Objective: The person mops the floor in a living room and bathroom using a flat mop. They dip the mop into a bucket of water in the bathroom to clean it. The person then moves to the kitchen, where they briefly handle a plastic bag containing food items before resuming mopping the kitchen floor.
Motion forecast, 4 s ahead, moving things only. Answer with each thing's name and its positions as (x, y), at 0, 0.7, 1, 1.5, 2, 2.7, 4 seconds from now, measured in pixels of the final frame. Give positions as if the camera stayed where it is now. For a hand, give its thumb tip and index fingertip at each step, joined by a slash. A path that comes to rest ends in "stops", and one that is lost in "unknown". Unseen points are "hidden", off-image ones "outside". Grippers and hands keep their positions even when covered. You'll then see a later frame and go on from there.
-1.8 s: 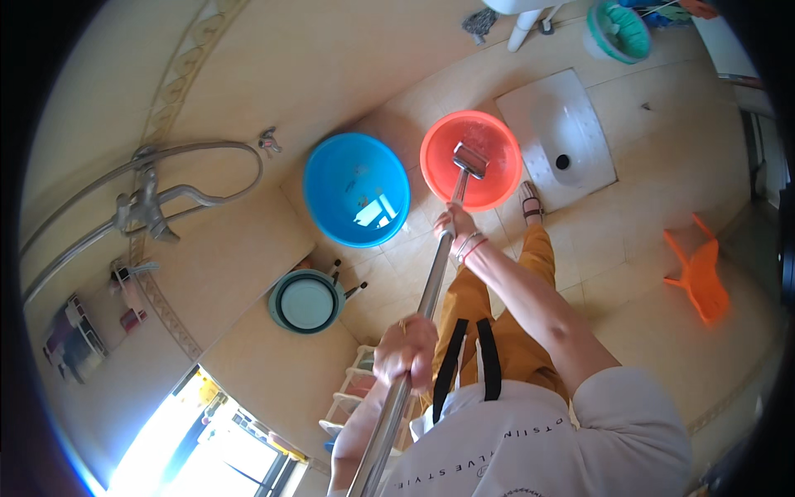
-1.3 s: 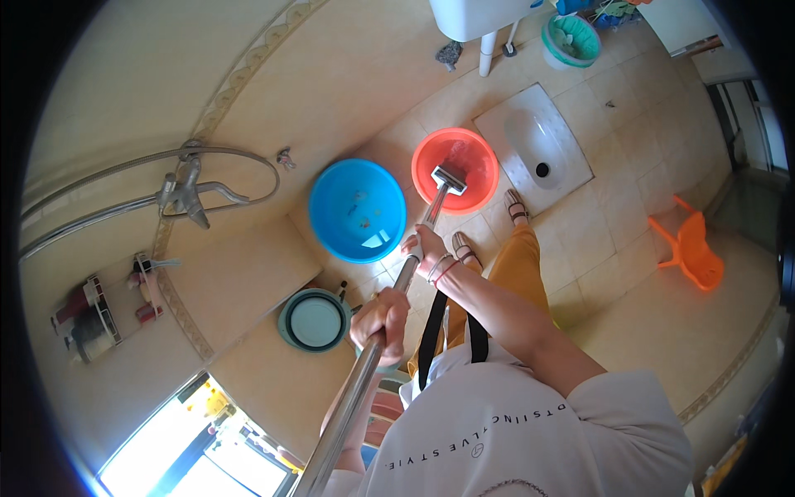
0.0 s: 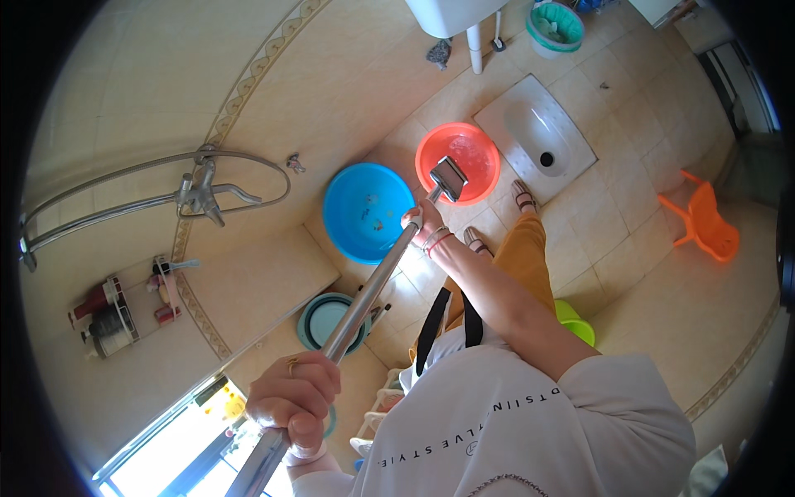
flat mop with metal pole: (415, 224) (399, 229) (399, 235) (503, 188) (630, 173) (632, 186) (738, 136)
left hand: (310, 418)/(303, 420) (300, 458)/(286, 435) (277, 456)/(277, 437) (211, 462)/(243, 440) (595, 256)/(594, 264) (663, 205)/(663, 198) unknown
right hand: (418, 198)/(413, 204) (406, 194)/(403, 204) (404, 199)/(406, 205) (495, 138)/(499, 148) (607, 147)/(605, 155) (608, 174)/(607, 178) (707, 124)/(707, 122)

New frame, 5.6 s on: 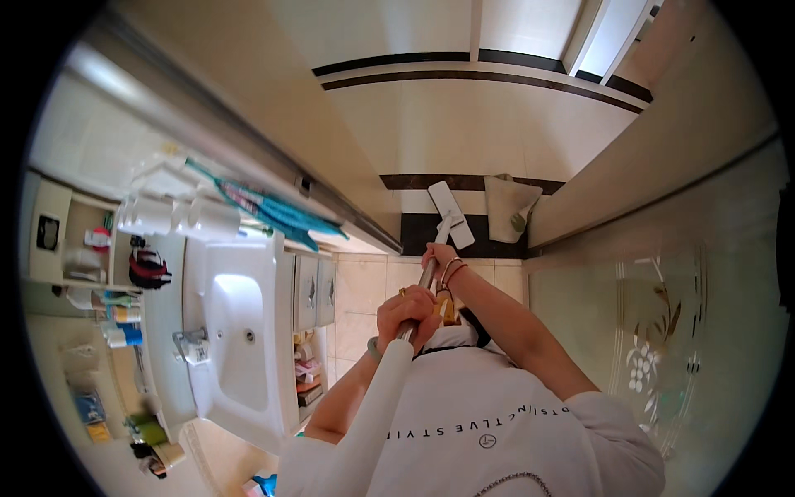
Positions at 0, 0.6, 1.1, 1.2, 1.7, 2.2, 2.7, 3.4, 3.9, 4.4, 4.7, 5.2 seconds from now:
flat mop with metal pole: (429, 272) (428, 116) (371, 86) (363, 70) (304, 50) (248, 72) (199, 95) (144, 161) (124, 210) (116, 260) (115, 299) (120, 358)
left hand: (438, 315)/(424, 324) (438, 84)/(430, 89) (374, 39)/(369, 41) (356, 31)/(353, 33) (291, 25)/(290, 27) (234, 44)/(235, 45) (181, 77)/(180, 79) (128, 143)/(129, 142) (106, 194)/(107, 192) (98, 244)/(98, 241) (95, 284)/(94, 282) (100, 348)/(100, 349)
right hand: (426, 244)/(429, 248) (420, 136)/(422, 135) (376, 111)/(377, 107) (366, 102)/(368, 99) (312, 71)/(313, 69) (258, 94)/(259, 91) (213, 112)/(213, 111) (157, 182)/(158, 180) (141, 228)/(140, 226) (135, 275)/(134, 273) (135, 311)/(134, 311) (140, 367)/(139, 366)

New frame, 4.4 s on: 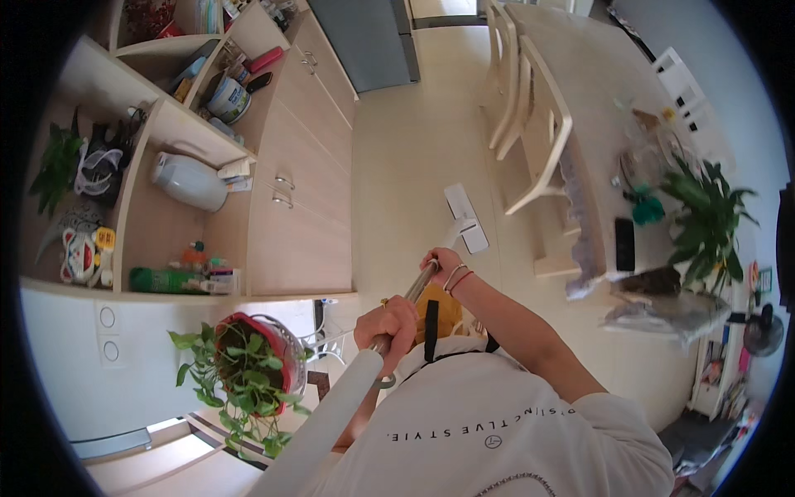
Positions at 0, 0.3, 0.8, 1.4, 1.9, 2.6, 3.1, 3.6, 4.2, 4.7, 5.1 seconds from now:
flat mop with metal pole: (425, 276) (418, 178) (427, 70) (431, 10) outside outside outside outside outside outside outside
left hand: (412, 323)/(395, 336) (408, 163)/(391, 170) (419, 26)/(405, 26) outside outside outside outside outside outside outside outside
right hand: (430, 249)/(431, 252) (422, 170)/(424, 170) (428, 75)/(431, 75) (435, 17)/(437, 17) outside outside outside outside outside outside outside

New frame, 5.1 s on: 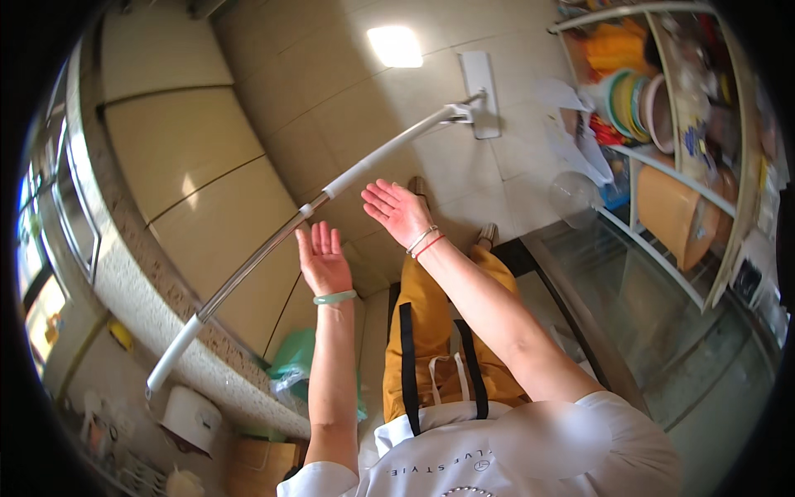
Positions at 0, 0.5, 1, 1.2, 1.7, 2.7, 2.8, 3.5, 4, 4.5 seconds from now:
white plastic bag with yellow print: (573, 134) (573, 134) (573, 134) (573, 134) (567, 127) (548, 121) (538, 125) (518, 140) (522, 136) (513, 141)
long tan pumpkin: (570, 122) (570, 122) (570, 122) (570, 122) (570, 122) (547, 124) (537, 131) (513, 154) (515, 138) (507, 157)
left hand: (296, 234)/(307, 223) (560, 157)/(562, 156) (589, 121)/(583, 121) (582, 113)/(576, 112) (572, 96)/(563, 91) (550, 84)/(546, 86) (543, 91)/(538, 92) (513, 127)/(509, 128) (522, 114)/(520, 112) (514, 125)/(514, 124)
right hand: (396, 182)/(380, 183) (588, 185)/(577, 173) (599, 162)/(592, 155) (589, 154)/(582, 149) (589, 144)/(580, 142) (560, 153)/(555, 156) (553, 159)/(546, 162) (539, 169)/(530, 172) (538, 165)/(527, 173) (525, 179)/(517, 180)

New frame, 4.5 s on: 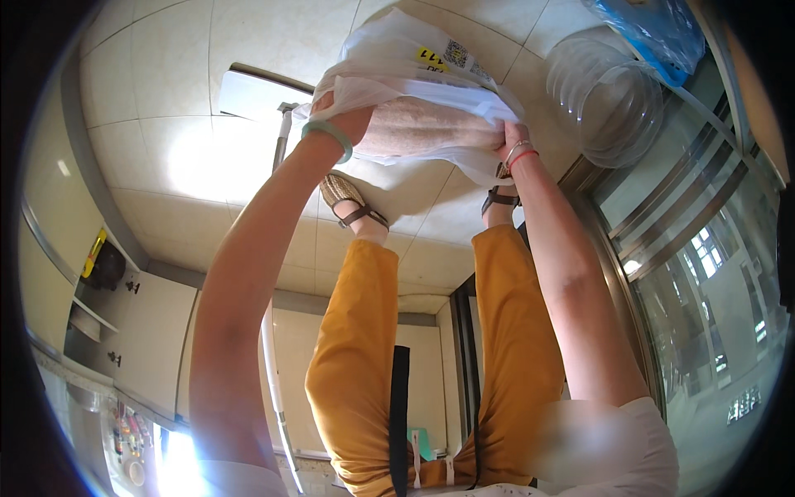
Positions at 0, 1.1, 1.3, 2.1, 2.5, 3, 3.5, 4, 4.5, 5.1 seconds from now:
white plastic bag with yellow print: (416, 87) (438, 86) (465, 149) (469, 231) (427, 195) (509, 180) (534, 143) (551, 99) stops
long tan pumpkin: (425, 128) (410, 110) (414, 101) (435, 126) (559, 175) (612, 171) (621, 144) (622, 126) (612, 132) (623, 131)
left hand: (367, 100)/(372, 90) (358, 70)/(356, 60) (356, 42)/(374, 46) (356, 168)/(329, 85) (539, 249)/(487, 122) (639, 170)/(582, 108) (629, 141)/(584, 101) (631, 143)/(605, 112) (545, 93)/(477, 88) (485, 131)/(432, 101)
right hand: (494, 108)/(489, 112) (439, 107)/(446, 82) (431, 50)/(434, 68) (509, 100)/(469, 88) (559, 176)/(518, 141) (625, 174)/(592, 150) (642, 146)/(612, 125) (645, 135)/(612, 123) (645, 142)/(615, 129) (553, 137)/(610, 109)

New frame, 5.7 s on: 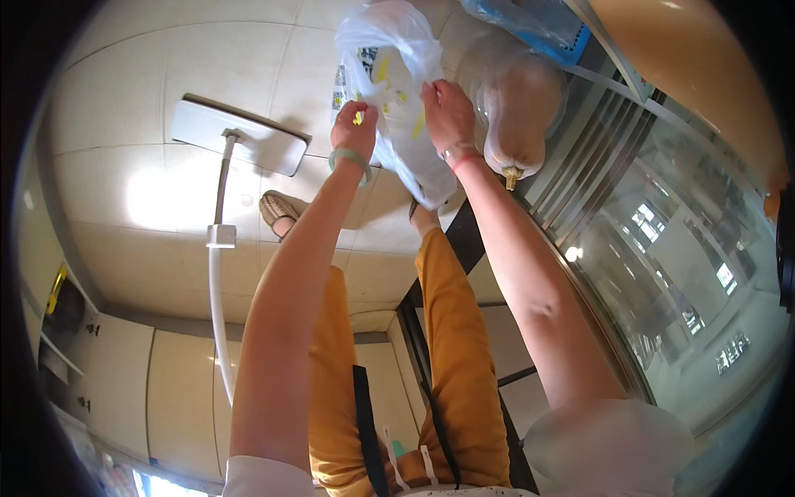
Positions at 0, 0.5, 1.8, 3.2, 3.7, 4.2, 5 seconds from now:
white plastic bag with yellow print: (395, 99) (289, 256) hidden hidden hidden hidden hidden
left hand: (371, 109)/(369, 107) (348, 194)/(346, 156) (115, 363)/(106, 349) unknown
right hand: (430, 86)/(432, 92) (345, 150)/(331, 137) (51, 299)/(45, 277) unknown

